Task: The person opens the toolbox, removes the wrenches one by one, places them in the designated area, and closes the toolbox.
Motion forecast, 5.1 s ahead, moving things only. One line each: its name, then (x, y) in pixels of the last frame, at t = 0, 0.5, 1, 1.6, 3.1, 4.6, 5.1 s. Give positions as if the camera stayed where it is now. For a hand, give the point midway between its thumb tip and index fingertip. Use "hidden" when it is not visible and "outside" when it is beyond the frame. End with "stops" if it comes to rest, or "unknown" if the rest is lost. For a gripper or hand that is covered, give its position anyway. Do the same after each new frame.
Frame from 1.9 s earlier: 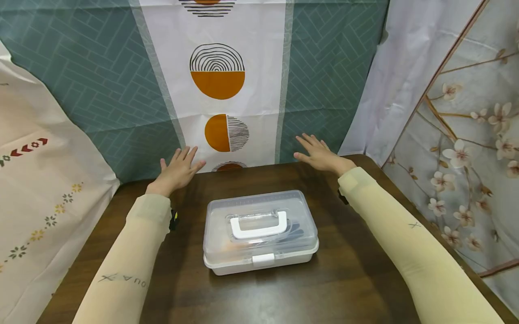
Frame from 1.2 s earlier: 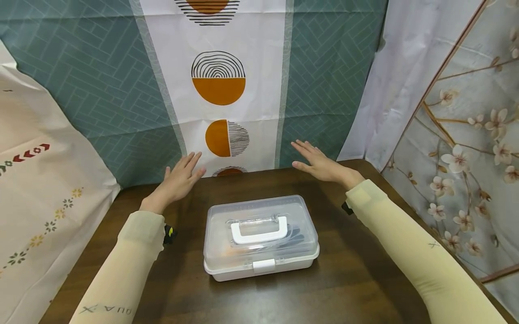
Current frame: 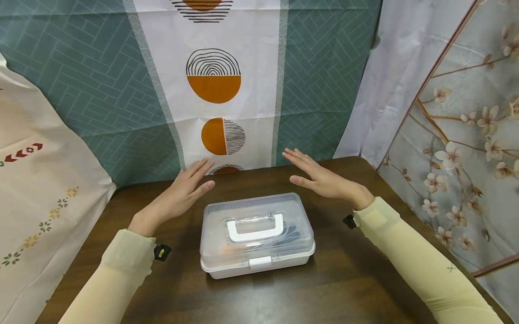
right hand: (286, 166) (286, 176) (286, 185) (284, 197) (280, 239) (274, 249) (268, 254)

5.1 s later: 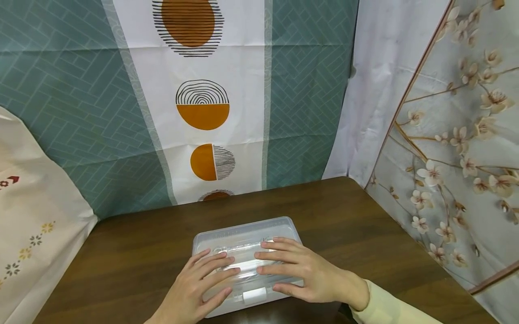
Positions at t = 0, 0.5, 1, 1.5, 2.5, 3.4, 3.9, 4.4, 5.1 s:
right hand: (263, 282) (259, 291) (255, 303) (253, 317) outside (244, 309) (241, 308) (236, 306) (235, 304)

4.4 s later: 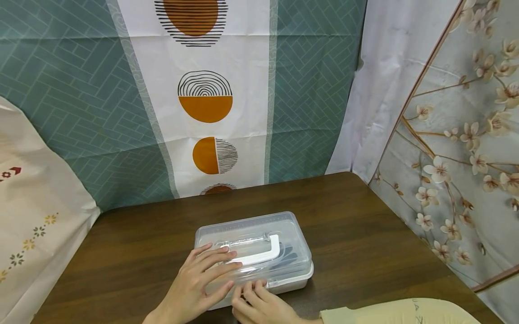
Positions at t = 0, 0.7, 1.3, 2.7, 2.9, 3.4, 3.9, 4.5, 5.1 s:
right hand: (238, 301) (236, 299) (238, 302) (242, 306) (241, 307) (242, 309) (244, 319) outside outside

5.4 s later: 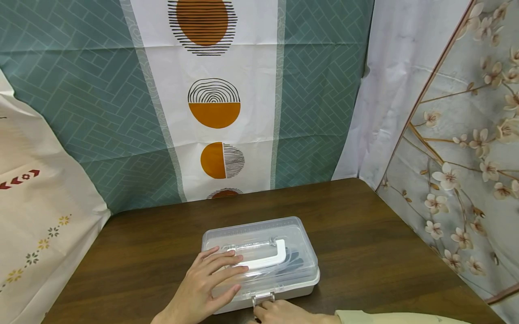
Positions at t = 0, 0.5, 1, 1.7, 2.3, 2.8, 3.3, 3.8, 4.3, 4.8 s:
left hand: (241, 278) (241, 278) (240, 278) (240, 278) (240, 278) (240, 278) (240, 278) (240, 278) (240, 271) (240, 267)

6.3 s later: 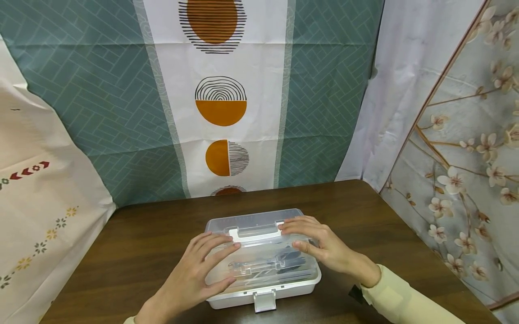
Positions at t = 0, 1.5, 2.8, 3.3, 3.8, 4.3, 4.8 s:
white plastic toolbox with clear lid: (260, 260) (260, 259) (260, 257) (259, 256) (257, 256) (254, 253) (253, 250)
left hand: (234, 261) (224, 257) (222, 246) (218, 241) (215, 233) (213, 226) (213, 218)
right hand: (286, 240) (311, 229) (303, 239) stops

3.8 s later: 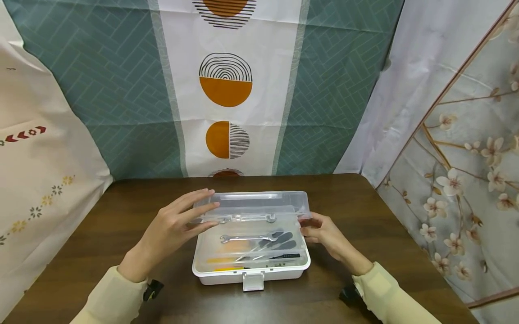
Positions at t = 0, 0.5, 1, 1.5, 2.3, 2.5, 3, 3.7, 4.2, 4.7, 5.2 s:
white plastic toolbox with clear lid: (251, 240) (249, 237) (249, 235) (250, 234) (251, 232) stops
left hand: (213, 215) (211, 208) (211, 201) (210, 198) (202, 189) (200, 186) (194, 182) (196, 186) (196, 186) (198, 183) (200, 182)

